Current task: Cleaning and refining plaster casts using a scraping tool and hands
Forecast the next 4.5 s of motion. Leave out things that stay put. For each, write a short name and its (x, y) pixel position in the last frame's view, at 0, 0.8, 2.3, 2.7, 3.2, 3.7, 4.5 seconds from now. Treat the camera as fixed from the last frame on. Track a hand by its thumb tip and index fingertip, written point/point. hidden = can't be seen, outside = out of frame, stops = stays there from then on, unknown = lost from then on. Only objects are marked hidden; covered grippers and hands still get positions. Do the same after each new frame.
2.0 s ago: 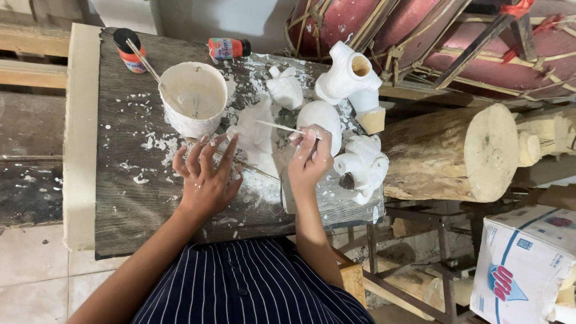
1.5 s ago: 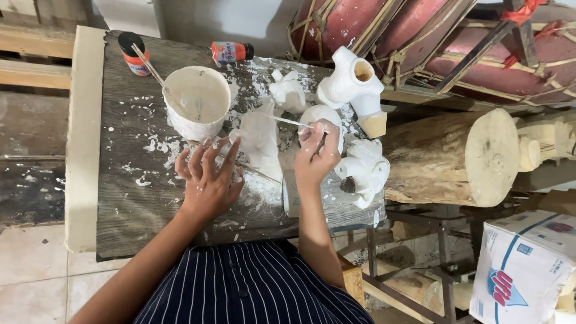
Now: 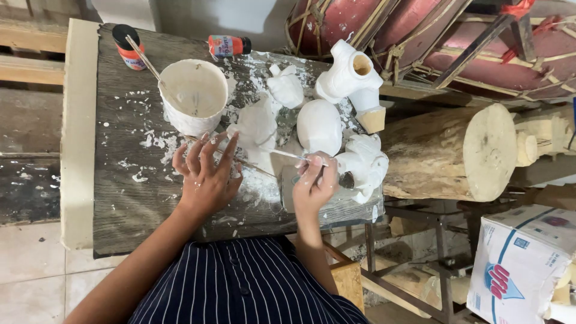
white plaster cup with stirring stick: (193, 96) (194, 96) (222, 128) (208, 116) (198, 102) (195, 99) (194, 98)
thin white brush: (292, 156) (293, 129) (293, 145) (305, 166) (289, 169) stops
left hand: (233, 163)/(236, 136) (228, 123)/(149, 79) (238, 139)/(184, 104) (230, 137)/(154, 88) (222, 131)/(145, 89) (221, 127)/(153, 97) (216, 125)/(159, 102)
right hand: (318, 156)/(305, 160) (342, 141)/(326, 139) (325, 157)/(310, 153) (349, 174)/(335, 173) (319, 173)/(309, 169) (312, 175)/(302, 172) (318, 176)/(309, 174)

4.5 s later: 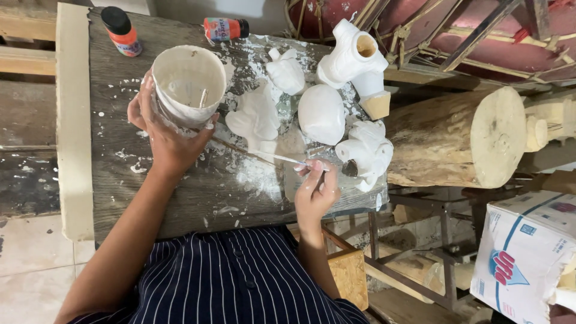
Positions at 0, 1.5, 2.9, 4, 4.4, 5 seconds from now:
white plaster cup with stirring stick: (189, 86) (188, 85) (189, 86) (225, 135) (226, 139) (204, 112)
thin white brush: (286, 159) (293, 157) (284, 156) (274, 143) (256, 148) (324, 128)
left hand: (213, 114)/(152, 89) (212, 112)/(156, 91) (212, 115)/(156, 91) (238, 152)/(205, 153) (236, 157)/(199, 164) (231, 141)/(166, 114)
right hand: (318, 164)/(310, 163) (322, 162)/(313, 159) (311, 158)/(301, 158) (285, 152)/(271, 147) (263, 152)/(248, 147) (374, 143)/(359, 137)

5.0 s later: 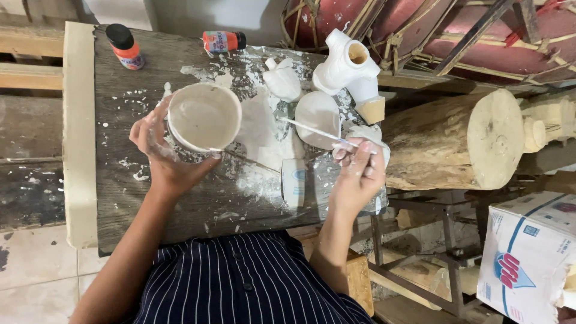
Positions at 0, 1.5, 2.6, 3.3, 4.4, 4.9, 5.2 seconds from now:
white plaster cup with stirring stick: (203, 120) (184, 109) stops
thin white brush: (320, 132) (293, 124) (301, 143) (301, 143) (301, 131) (296, 129) (305, 143)
left hand: (230, 148)/(167, 122) (212, 137)/(145, 117) (213, 131)/(151, 116) (216, 131)/(154, 120) (235, 154)/(199, 149) (249, 158)/(259, 159) (234, 152)/(261, 157)
right hand: (368, 146)/(353, 140) (325, 135)/(313, 134) (329, 146)/(317, 147) (330, 148)/(319, 149) (325, 140)/(314, 135) (325, 135)/(310, 136) (332, 147)/(319, 147)

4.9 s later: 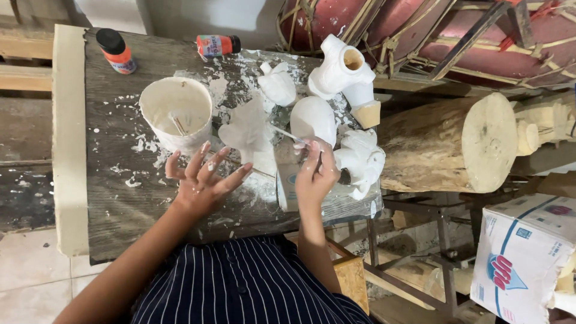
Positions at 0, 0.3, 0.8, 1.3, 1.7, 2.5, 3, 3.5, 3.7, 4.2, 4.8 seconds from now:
thin white brush: (290, 135) (299, 148) (294, 150) (289, 135) (286, 127) (162, 89) stops
wet-coated plaster puppet head: (245, 127) (245, 127) (245, 127) (245, 127) (245, 127) (245, 127) (245, 127) (243, 122) (241, 118) (234, 90) (224, 82)
left hand: (242, 165)/(252, 167) (227, 159)/(255, 165) (236, 161)/(251, 161) (237, 158)/(244, 154) (236, 158)/(243, 154) (231, 159)/(238, 151) (227, 158)/(240, 153) (214, 156)/(239, 148) (214, 151)/(237, 143) (244, 131)/(233, 132) (253, 124)/(252, 117)
right hand: (319, 143)/(304, 143) (326, 154)/(313, 154) (318, 152)/(307, 154) (314, 142)/(301, 141) (310, 130)/(298, 132) (274, 73)/(268, 68) (265, 92)/(264, 93) (263, 90)/(266, 93) (262, 85)/(262, 87) (266, 54)/(254, 67) (245, 46)/(203, 56)

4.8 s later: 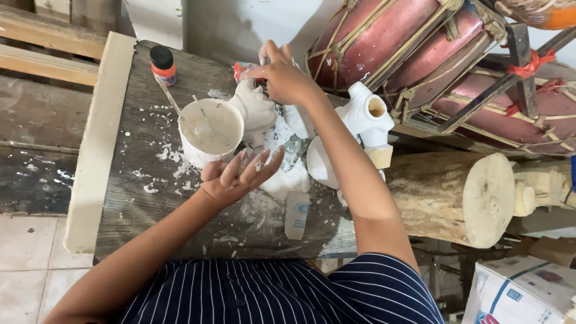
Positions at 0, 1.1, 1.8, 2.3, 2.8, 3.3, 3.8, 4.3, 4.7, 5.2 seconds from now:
wet-coated plaster puppet head: (255, 107) (270, 114) stops
carved white plaster puppet head: (299, 120) (303, 108) (302, 188) (289, 182) (292, 183) (291, 168) (286, 163) (292, 163) (289, 160) (282, 157)
left hand: (277, 152)/(280, 147) (262, 171)/(278, 163) (295, 235)/(260, 150) (277, 208)/(285, 172) (267, 191)/(289, 187) (288, 161)/(298, 164) (269, 162)/(272, 160) (274, 147)/(291, 148) (258, 144)/(296, 139) (278, 159)/(277, 141)
right hand: (280, 79)/(240, 80) (301, 128)/(298, 80) (303, 218)/(304, 135) (318, 195)/(311, 156) (334, 204)/(325, 172) (294, 206)/(301, 164) (317, 185)/(319, 141) (289, 194)/(295, 163) (309, 191)/(322, 154) (324, 197)/(332, 179)

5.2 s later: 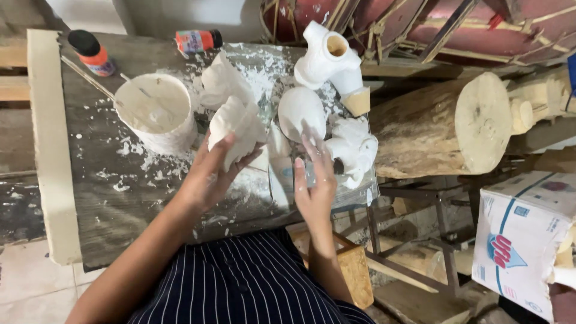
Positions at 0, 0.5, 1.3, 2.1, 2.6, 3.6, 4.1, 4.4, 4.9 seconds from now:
carved white plaster puppet head: (236, 129) (231, 135) (225, 138) (226, 142) (233, 141) (233, 148) (238, 142) stops
gray-green sandpaper piece: (266, 112) (266, 112) (266, 112) (267, 158) (303, 155) (252, 163) (291, 144) (255, 135) (296, 140)
flat plastic scraper with blue print: (282, 183) (283, 184) (279, 142) (275, 175) (271, 211) stops
left hand: (232, 131)/(235, 114) (241, 146)/(228, 128) (236, 150)/(219, 133) (223, 154)/(214, 124) (198, 135)/(232, 122) (210, 136)/(228, 121) (203, 126)/(216, 114) (209, 130)/(217, 121) (207, 124)/(215, 116)
right hand: (300, 162)/(303, 140) (279, 190)/(282, 172) (251, 164)/(259, 139) (266, 168)/(273, 154) (298, 175)/(322, 160) (260, 166)/(256, 142) (314, 151)/(309, 137) (261, 159)/(251, 139) (314, 147)/(302, 156)

